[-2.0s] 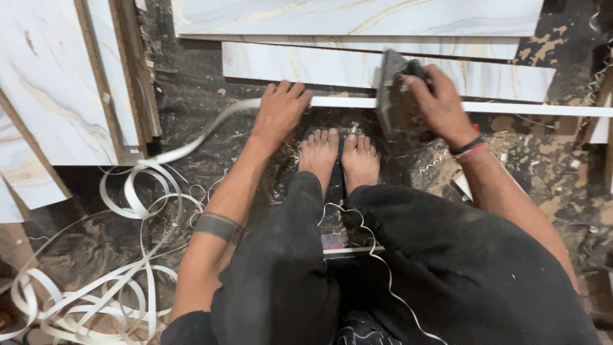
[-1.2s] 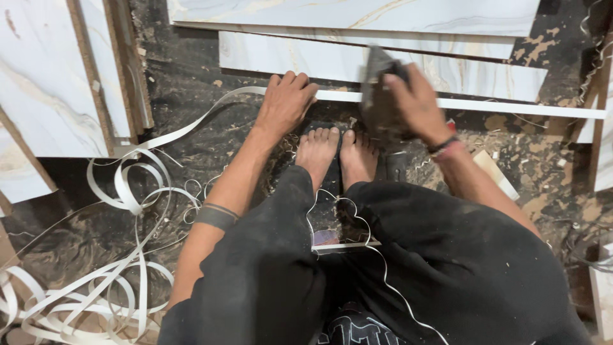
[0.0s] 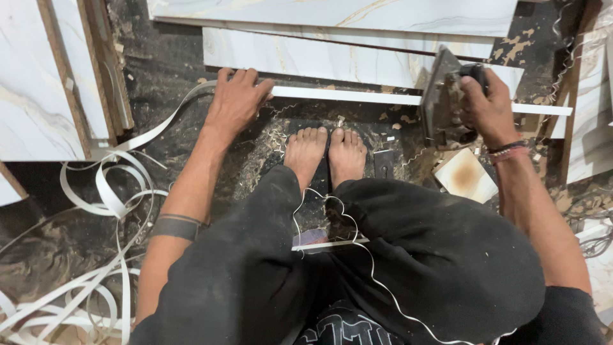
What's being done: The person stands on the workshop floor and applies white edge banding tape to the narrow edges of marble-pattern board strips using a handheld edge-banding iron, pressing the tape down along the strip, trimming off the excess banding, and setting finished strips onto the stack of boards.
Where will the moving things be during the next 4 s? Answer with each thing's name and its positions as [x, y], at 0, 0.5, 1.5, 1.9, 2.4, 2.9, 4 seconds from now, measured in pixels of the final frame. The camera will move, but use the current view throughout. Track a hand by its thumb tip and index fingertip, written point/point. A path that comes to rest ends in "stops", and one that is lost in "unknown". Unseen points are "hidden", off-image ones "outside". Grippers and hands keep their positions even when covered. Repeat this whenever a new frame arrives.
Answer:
handheld iron with black handle: [448, 99] [297, 88] [255, 94] [254, 94] [256, 94] [272, 91] [364, 96]
marble-pattern board strip: [397, 99] [410, 101] [410, 98] [419, 99] stops
white edge banding tape: [148, 137] [130, 146] [135, 146] [137, 151] [121, 192] stops
left hand: [269, 94]/[269, 83] [269, 97]/[269, 84] [253, 83]/[249, 83] [248, 84]/[244, 87] [205, 102]/[197, 81] [240, 99]/[235, 73] [286, 82]/[300, 64]
right hand: [464, 80]/[464, 83] [298, 77]/[309, 77] [262, 72]/[277, 77] [260, 71]/[275, 75] [262, 72]/[277, 77] [277, 72]/[293, 76] [373, 77]/[379, 83]

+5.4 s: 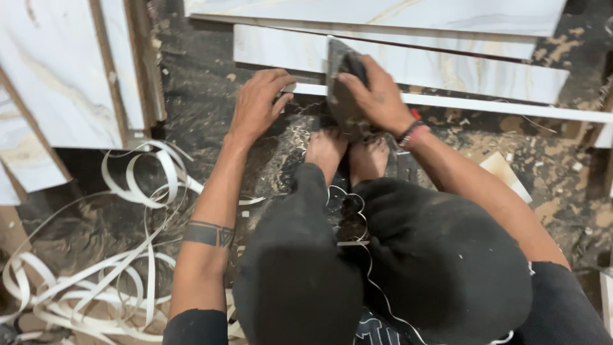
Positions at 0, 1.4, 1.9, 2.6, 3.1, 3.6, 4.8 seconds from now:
handheld iron with black handle: [347, 88] [520, 174] stops
marble-pattern board strip: [450, 103] [467, 107] [467, 107] [461, 105] [454, 101] [422, 102] [427, 114]
left hand: [290, 97]/[292, 81] [413, 124]/[434, 72] [329, 100]/[323, 56] [336, 65]/[336, 48] [339, 59]/[335, 54] [313, 60]/[302, 54] [315, 125]/[304, 84]
right hand: [343, 77]/[353, 69] [432, 55]/[436, 58] [422, 58]/[425, 76] [401, 62]/[418, 78] [337, 82]/[347, 56] [422, 115]/[430, 87] [442, 134]/[442, 100]

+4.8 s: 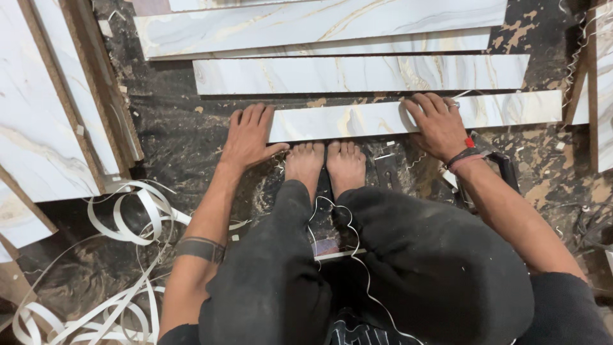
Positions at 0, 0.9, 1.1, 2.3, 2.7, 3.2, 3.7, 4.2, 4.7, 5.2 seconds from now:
marble-pattern board strip: [393, 118] [385, 42] stops
marble-pattern board strip: [230, 3] [230, 3] [230, 3] outside [331, 36] [337, 96] [330, 112] [341, 92] [337, 77] [337, 77]
white edge banding tape: [139, 213] [139, 213] [139, 213] [139, 213] [139, 213] [139, 213] [139, 213] [136, 224] [193, 204] [203, 177]
left hand: [286, 144]/[269, 107] [244, 104]/[234, 74] [250, 136]/[242, 115] [260, 154]/[259, 138] [216, 186]/[214, 169] [168, 207]/[174, 191] [208, 222]/[217, 211] [210, 230]/[216, 223] [271, 132]/[265, 122] [295, 126]/[292, 110]
right hand: [413, 135]/[406, 103] [364, 56]/[370, 18] [371, 17]/outside outside [388, 79]/[404, 29] [359, 114]/[368, 86] [356, 116]/[354, 109] [358, 97]/[352, 87] [343, 103]/[346, 75] [434, 91]/[432, 80]

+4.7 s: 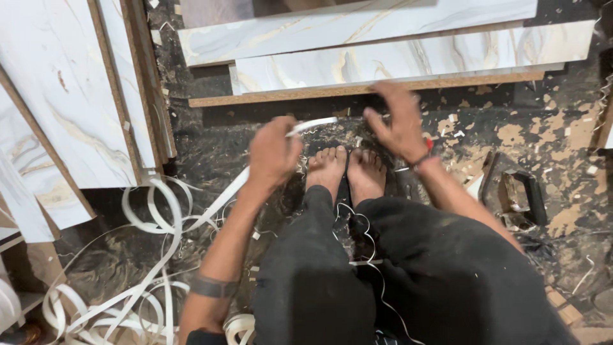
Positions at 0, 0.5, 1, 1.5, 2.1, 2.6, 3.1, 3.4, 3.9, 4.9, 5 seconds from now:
handheld iron with black handle: [512, 192] [512, 192] [512, 192] [512, 192] [512, 192] [512, 192] [510, 179] [517, 104] [476, 79] [510, 81] [508, 80]
marble-pattern board strip: [367, 89] [367, 89] [370, 89] [341, 94] [331, 92] [327, 93] [320, 92] [319, 93] [316, 93] [332, 92] [328, 92]
white edge banding tape: [220, 199] [234, 174] [229, 118] [207, 116] [229, 113] [232, 120] [225, 127] [224, 126] [219, 125] [221, 128] [230, 131]
left hand: [298, 137]/[293, 128] [321, 133]/[319, 117] [290, 104]/[294, 89] [335, 111]/[354, 87] [414, 101]/[431, 88] [414, 99]/[432, 89] [423, 93]/[435, 88] [426, 93]/[438, 88] [416, 94]/[421, 88] [373, 96]/[371, 83] [378, 96]/[376, 84]
right hand: [368, 113]/[373, 87] [459, 106]/[457, 96] [502, 82]/[502, 77] [443, 91]/[443, 82] [464, 95]/[469, 81] [549, 156]/[562, 147] [526, 165]/[529, 173] [540, 81]/[546, 95] [482, 56]/[500, 61] [524, 58]/[538, 64] [525, 59]/[539, 65]

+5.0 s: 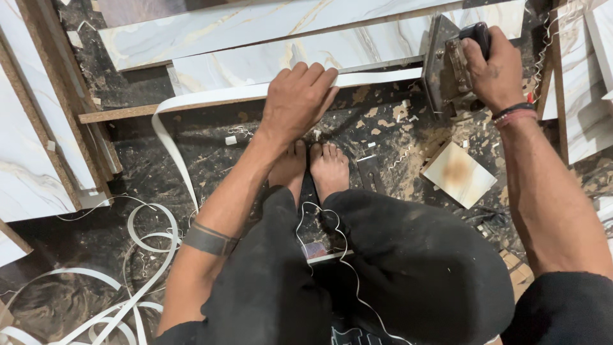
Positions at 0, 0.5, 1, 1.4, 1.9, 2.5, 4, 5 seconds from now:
handheld iron with black handle: [450, 65] [367, 78] [240, 104] [250, 108] [399, 80] [289, 100] [352, 85] [382, 75]
marble-pattern board strip: [273, 91] [267, 95] [256, 96] [257, 97] [235, 105] [261, 97] [267, 97] [279, 93]
white edge banding tape: [168, 144] [165, 152] [150, 145] [149, 148] [196, 149] [159, 137] [164, 142] [168, 146]
left hand: [328, 90]/[324, 77] [305, 96]/[300, 87] [241, 104]/[233, 96] [239, 105]/[230, 94] [307, 90]/[297, 73] [236, 100]/[230, 94] [246, 103]/[242, 96] [245, 101]/[241, 93]
right hand: [465, 41]/[479, 46] [389, 55]/[406, 58] [267, 73]/[286, 69] [282, 75]/[300, 71] [433, 39]/[441, 43] [323, 56]/[339, 56] [383, 54]/[396, 55] [400, 50]/[410, 47]

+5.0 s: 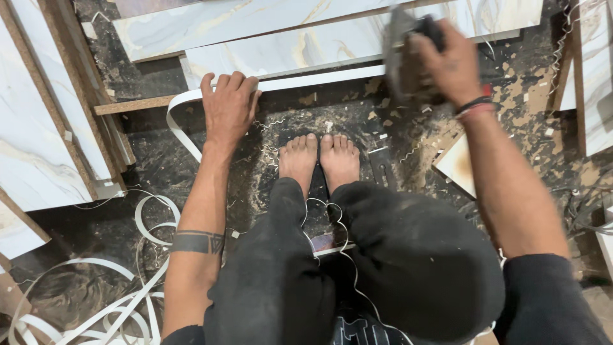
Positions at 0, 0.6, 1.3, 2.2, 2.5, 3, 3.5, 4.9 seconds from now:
handheld iron with black handle: [407, 56] [477, 147] [463, 129] stops
marble-pattern board strip: [292, 82] [284, 84] [279, 85] [280, 81] [280, 82] [280, 77] [279, 79] [288, 86]
left hand: [257, 92]/[254, 83] [299, 96]/[300, 70] [319, 86]/[319, 72] [312, 82]/[314, 70] [309, 82]/[314, 69] [313, 78]/[319, 60] [327, 80]/[327, 64] [296, 93]/[297, 82]
right hand: [416, 38]/[425, 35] [483, 137]/[486, 137] [352, 80]/[358, 67] [375, 75]/[374, 68] [412, 71]/[413, 60] [407, 66]/[403, 56] [352, 72]/[348, 66] [410, 76]/[416, 65]

